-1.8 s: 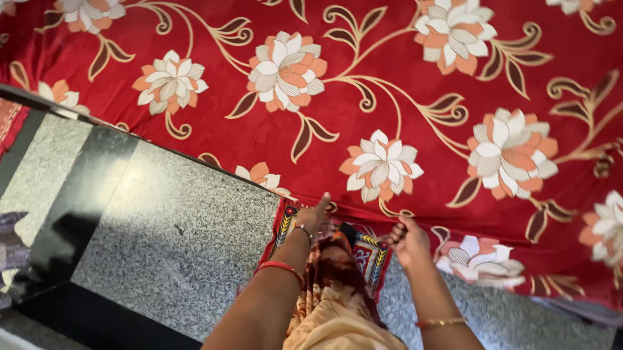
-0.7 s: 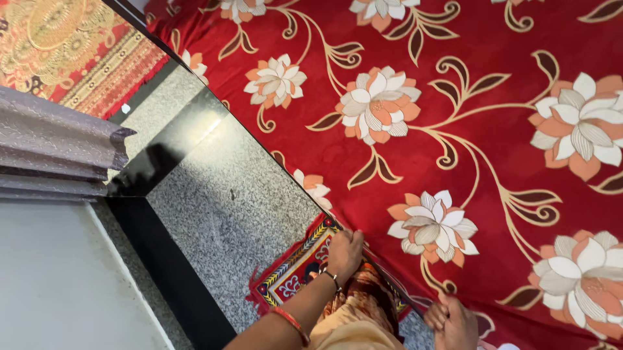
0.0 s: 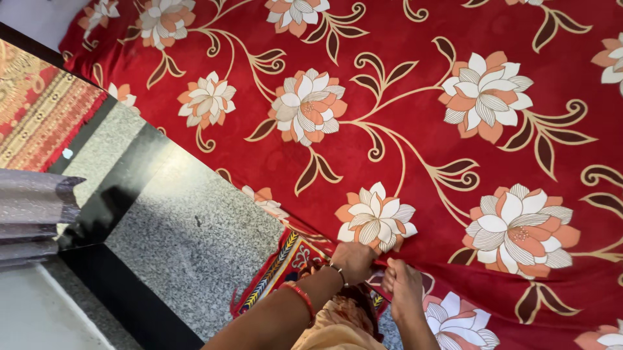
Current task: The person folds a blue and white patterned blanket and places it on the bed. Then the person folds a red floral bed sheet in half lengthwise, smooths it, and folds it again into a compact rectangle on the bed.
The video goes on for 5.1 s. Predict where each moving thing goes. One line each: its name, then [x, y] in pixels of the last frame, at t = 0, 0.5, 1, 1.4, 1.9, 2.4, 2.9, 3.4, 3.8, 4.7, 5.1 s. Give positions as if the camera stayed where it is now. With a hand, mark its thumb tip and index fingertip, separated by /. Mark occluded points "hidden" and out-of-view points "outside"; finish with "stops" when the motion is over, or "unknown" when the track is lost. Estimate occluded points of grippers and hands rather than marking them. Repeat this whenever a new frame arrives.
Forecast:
red floral bed sheet: [389, 131] [376, 118] [315, 106] [229, 73] [229, 73] [229, 73] [229, 73] [229, 73] [229, 73] [266, 90] [276, 92]
left hand: [371, 272]/[368, 266] [358, 240]/[363, 232] [282, 231]/[273, 217] [186, 225]/[185, 226] [157, 200]/[161, 203] [121, 148]/[128, 155] [112, 131]/[121, 139] [122, 137]/[123, 144] [155, 150]/[154, 158] [221, 162]/[222, 180] [218, 186]/[220, 189]
right hand: [391, 260]/[398, 278] [382, 229]/[387, 248] [390, 197]/[397, 202] [259, 186]/[273, 179] [244, 195]/[248, 196] [240, 164]/[241, 169] [237, 154]/[237, 159] [237, 189]/[238, 190] [245, 204]/[244, 206] [236, 186]/[231, 193] [228, 186]/[223, 195]

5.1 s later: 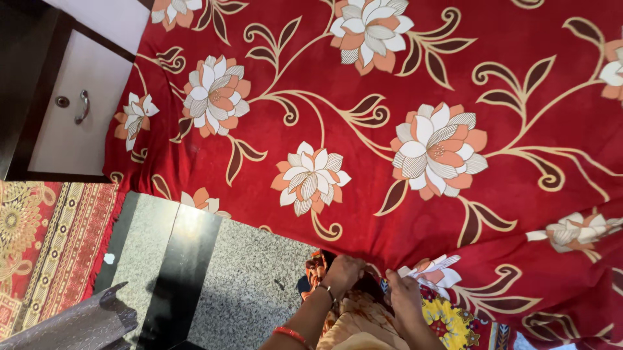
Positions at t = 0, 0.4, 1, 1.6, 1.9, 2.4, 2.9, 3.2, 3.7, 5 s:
red floral bed sheet: [399, 141] [413, 134] [387, 130] [328, 92] [328, 92] [328, 92] [328, 92] [344, 119] [339, 137] [317, 119]
left hand: [362, 269]/[363, 271] [354, 271]/[353, 273] [365, 249]/[369, 265] [232, 288]/[239, 296] [153, 311]/[160, 311] [150, 276]/[157, 278] [205, 224]/[209, 229] [220, 222]/[229, 223] [243, 213]/[236, 224] [229, 179]/[232, 195]
right hand: [390, 271]/[391, 286] [390, 277]/[390, 290] [406, 244]/[408, 256] [369, 227]/[356, 235] [293, 240]/[285, 248] [277, 218]/[268, 227] [265, 208]/[265, 230] [269, 221]/[269, 223] [239, 224]/[236, 236] [244, 190]/[242, 203]

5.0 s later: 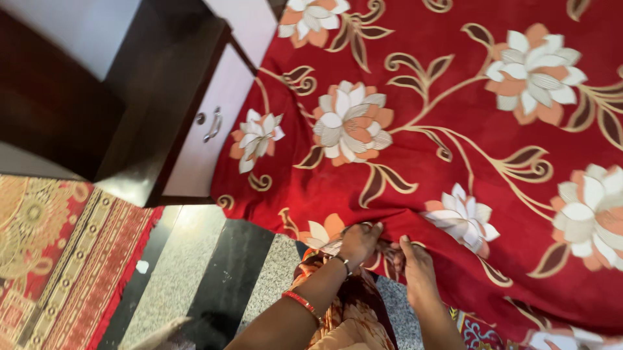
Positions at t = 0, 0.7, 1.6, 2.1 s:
red floral bed sheet: [438, 156] [389, 142] [377, 130] [378, 125]
left hand: [380, 224]/[375, 240] [268, 213]/[281, 224] [278, 237]/[278, 256] [278, 231]/[284, 251]
right hand: [403, 240]/[398, 254] [311, 227]/[312, 252] [312, 247]/[317, 260] [332, 238]/[329, 248]

